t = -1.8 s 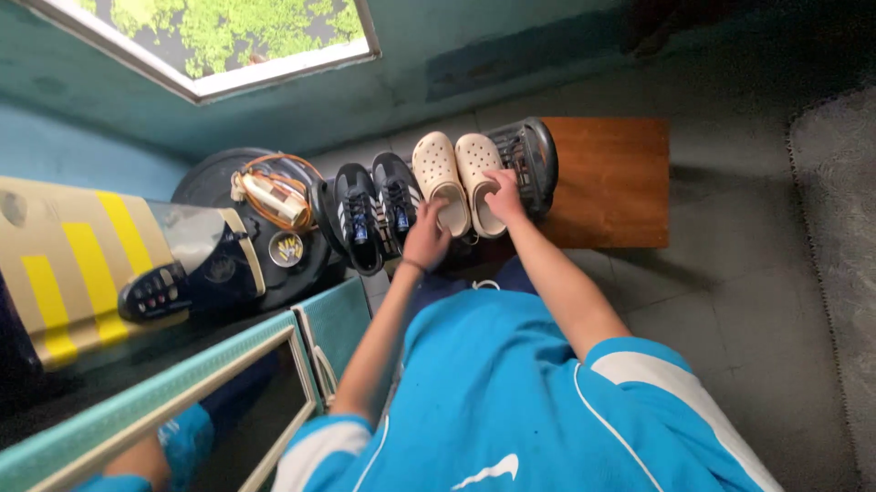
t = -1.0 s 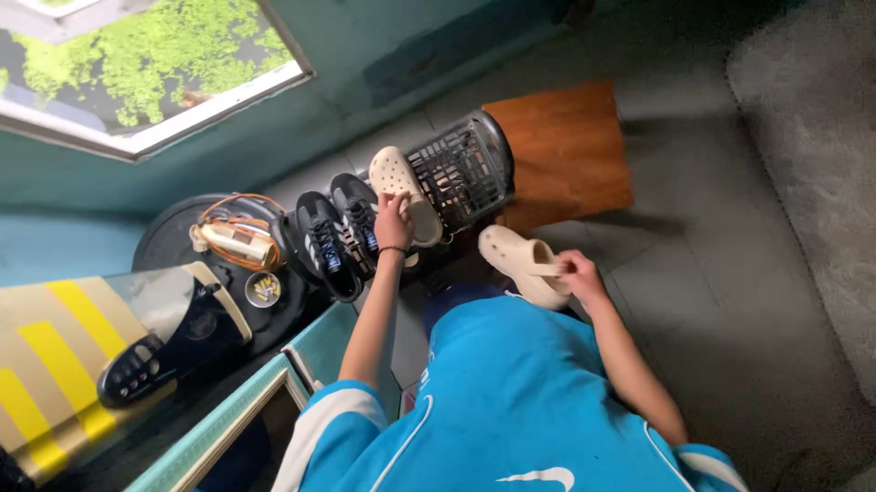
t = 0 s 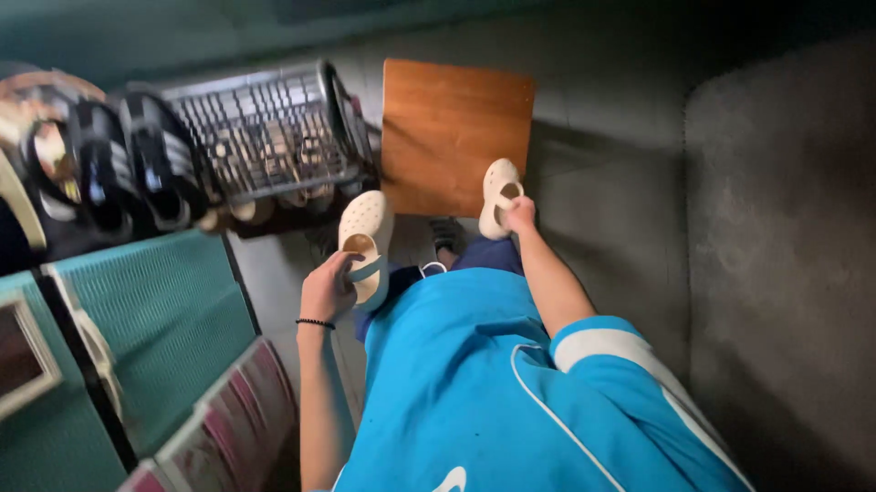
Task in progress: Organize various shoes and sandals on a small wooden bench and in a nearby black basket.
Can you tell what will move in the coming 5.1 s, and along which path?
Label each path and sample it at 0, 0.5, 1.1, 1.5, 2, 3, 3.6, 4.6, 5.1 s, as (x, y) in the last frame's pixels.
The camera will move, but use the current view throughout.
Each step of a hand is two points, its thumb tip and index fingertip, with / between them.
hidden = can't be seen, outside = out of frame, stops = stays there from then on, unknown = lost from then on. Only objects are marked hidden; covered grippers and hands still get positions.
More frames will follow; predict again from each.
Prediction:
cream perforated clog: (364, 247) (403, 296) (418, 264) (416, 262) (420, 244) (476, 186) (479, 170) stops
cream perforated clog: (500, 197) (517, 177) (506, 188) stops
left hand: (351, 285)/(360, 262) (395, 331)/(398, 310) (414, 294)/(413, 272) (417, 273)/(408, 254) (434, 254)/(426, 228) (374, 380)/(371, 378) (372, 307)/(372, 297) (144, 278)/(108, 253) (108, 241)/(116, 253)
right hand: (508, 212)/(511, 208) (510, 206)/(516, 198) (502, 207)/(503, 195) (464, 218)/(461, 214) (452, 266)/(451, 270) (474, 219)/(472, 221) (494, 226)/(489, 228) (197, 237)/(221, 263) (179, 218)/(212, 248)

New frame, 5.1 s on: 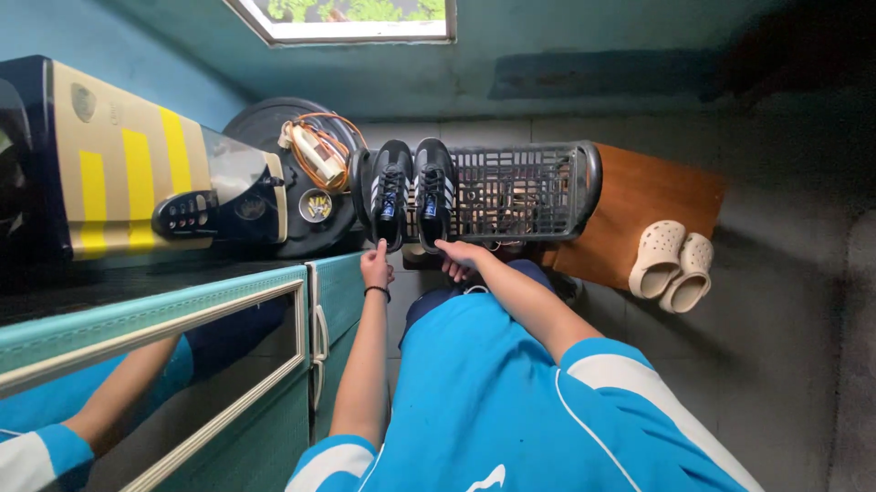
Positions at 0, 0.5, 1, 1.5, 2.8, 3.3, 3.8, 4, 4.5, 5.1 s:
black sneaker with white stripes: (390, 194) (390, 188) (391, 197) (400, 224) (681, 299) (631, 258) (629, 258) (622, 257) (619, 247) (615, 242)
black sneaker with white stripes: (434, 194) (432, 186) (436, 192) (440, 193) (733, 318) (759, 378) (761, 388) (740, 377) (712, 350) (672, 316)
left hand: (382, 240)/(378, 250) (388, 233)/(400, 252) (390, 239)/(402, 251) (390, 277)/(410, 296) (640, 318)/(631, 340) (631, 293)/(621, 302) (625, 293)/(609, 302) (611, 292)/(603, 306) (611, 283)/(612, 298) (603, 286)/(600, 299)
right hand: (435, 237)/(443, 268) (427, 234)/(443, 270) (434, 230)/(442, 269) (436, 244)/(439, 262) (734, 339)/(700, 342) (764, 413)/(728, 420) (740, 438)/(720, 436) (733, 438)/(715, 445) (716, 414)/(698, 427) (683, 369)/(671, 389)

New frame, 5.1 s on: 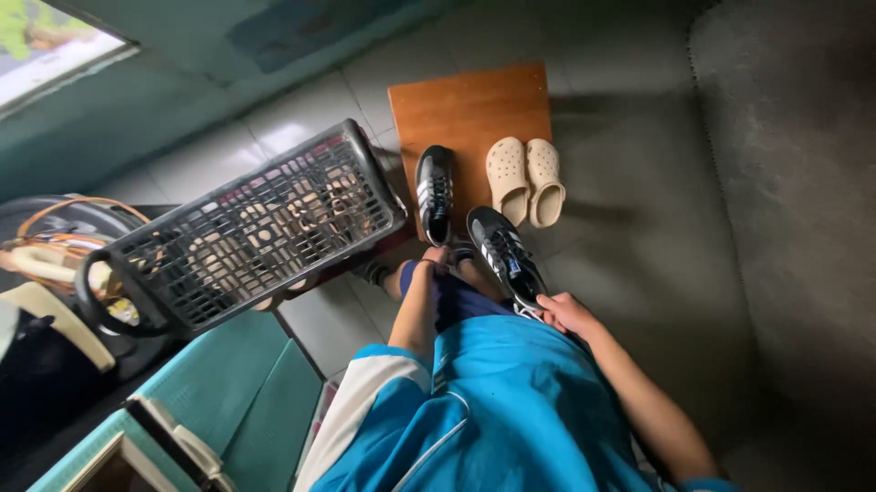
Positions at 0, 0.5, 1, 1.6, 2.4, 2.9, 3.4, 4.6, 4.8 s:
black sneaker with white stripes: (505, 257) (496, 170) (490, 172) (472, 182) stops
beige platform flip-flop with ornament: hidden hidden hidden (251, 261) (223, 281) (251, 286) (324, 348) (375, 293) (362, 289)
plain beige platform flip-flop: hidden hidden hidden (294, 241) (270, 253) (287, 265) (361, 326) (431, 277) (413, 270)
left hand: (450, 244)/(455, 256) (400, 297)/(398, 289) (454, 409)/(460, 405) (342, 313)/(334, 299) (286, 284)/(256, 285) (296, 286)/(271, 287) (350, 334)/(340, 339) (404, 294)/(389, 293) (393, 286)/(374, 287)
right hand: (539, 298)/(538, 318) (502, 211)/(490, 230) (493, 215)/(486, 234) (484, 242)/(479, 242) (462, 306)/(456, 303) (462, 308)/(456, 307) (491, 259)/(484, 260) (493, 268)/(482, 259) (460, 318)/(436, 303)

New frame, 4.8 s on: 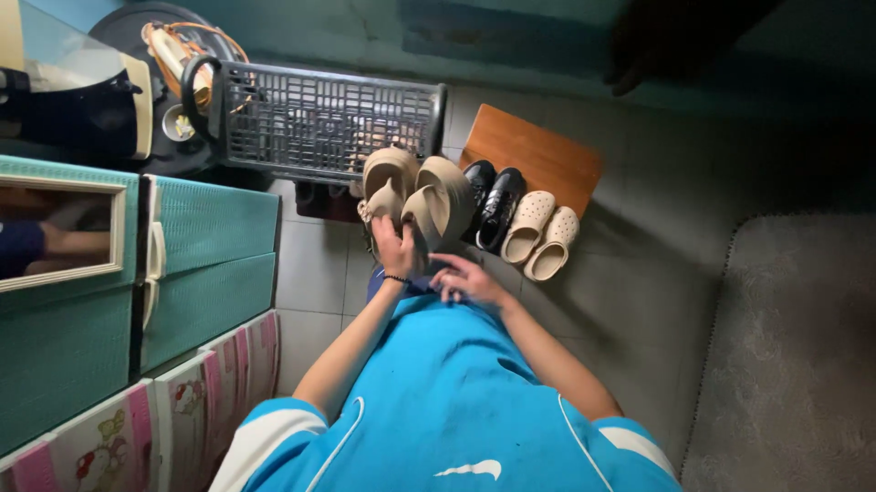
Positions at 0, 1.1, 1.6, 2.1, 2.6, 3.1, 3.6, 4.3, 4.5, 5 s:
beige platform flip-flop with ornament: (387, 198) (407, 131) (434, 151) (482, 194) (438, 226) (463, 220) (497, 192) (540, 153) (558, 155) (535, 147)
plain beige platform flip-flop: (437, 208) (459, 159) (530, 205) (614, 187) (622, 179) (605, 172) (582, 164) stops
left hand: (408, 222)/(393, 213) (420, 175)/(410, 170) (436, 192)/(424, 188) (484, 229)/(492, 215) (449, 257)/(447, 248) (466, 256)/(469, 242) (506, 220)/(498, 216) (462, 237)/(469, 230) (409, 273)/(413, 272) (402, 283)/(403, 283)
right hand: (447, 273)/(434, 253) (438, 185)/(446, 164) (532, 213)/(530, 208) (614, 189)/(608, 187) (615, 174)/(609, 184) (591, 203)/(597, 201) (471, 263)/(478, 262) (547, 189)/(560, 194) (556, 180)/(566, 192) (554, 190)/(560, 189)

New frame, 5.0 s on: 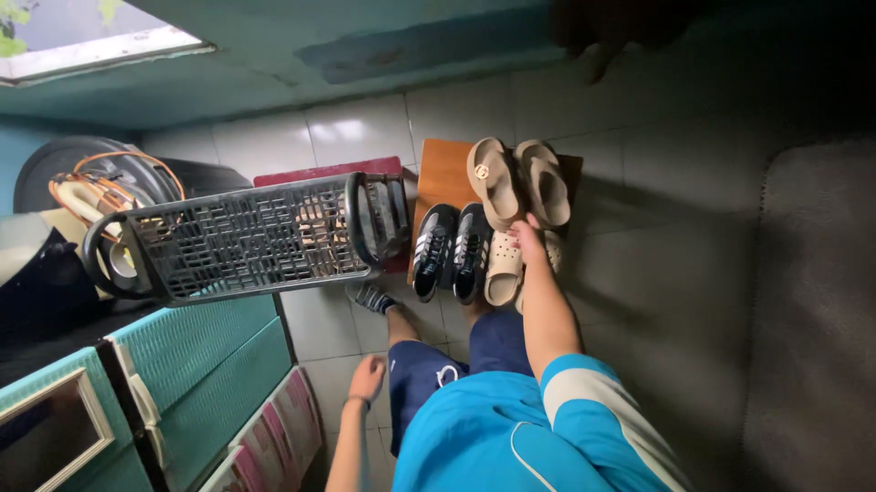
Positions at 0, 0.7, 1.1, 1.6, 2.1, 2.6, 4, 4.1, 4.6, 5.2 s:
brown buckled strap sandal: hidden (298, 231) (298, 231) (304, 243) (295, 306) (271, 326) (270, 348) (255, 344) (166, 290) (129, 231)
brown buckled strap sandal: hidden (335, 224) (335, 224) (339, 237) (330, 302) (310, 321) (323, 325) (312, 323) (249, 271) (245, 247)
left hand: (383, 361)/(384, 357) (344, 284)/(334, 267) (351, 282)/(344, 269) (356, 269)/(348, 258) (344, 309)/(334, 288) (311, 321)/(312, 309) (318, 345)/(307, 321) (303, 346)/(294, 321) (219, 302)/(225, 279) (203, 255)/(189, 226)
right hand: (516, 220)/(524, 212) (508, 291)/(505, 283) (472, 341)/(468, 331) (454, 363)/(453, 353) (387, 333)/(382, 328) (330, 350)/(349, 358) (340, 351)/(346, 342) (327, 351)/(332, 339) (265, 308)/(269, 297) (259, 282)/(267, 277)

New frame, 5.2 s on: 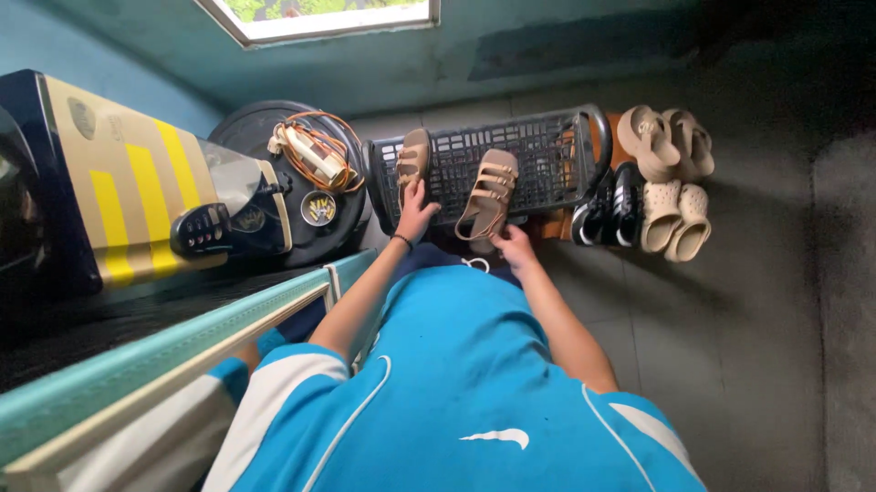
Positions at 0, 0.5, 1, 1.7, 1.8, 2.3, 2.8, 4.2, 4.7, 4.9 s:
brown buckled strap sandal: (489, 197) (485, 210) (469, 211) (446, 164) (447, 163) (440, 177) stops
left hand: (438, 205)/(423, 179) (446, 201)/(415, 177) (443, 192)/(418, 173) (436, 237)/(436, 218) (435, 240)/(436, 221) (432, 238)/(434, 218) (454, 240)/(442, 209) (522, 274)/(507, 248) (557, 300)/(551, 281) (556, 325)/(548, 307)
right hand: (489, 234)/(491, 231) (491, 241)/(493, 241) (479, 238)/(481, 236) (467, 191)/(465, 183) (466, 198)/(463, 182) (466, 231)/(463, 221) (516, 280)/(513, 272) (635, 298)/(650, 283) (617, 264)/(618, 248) (619, 270)/(619, 249)

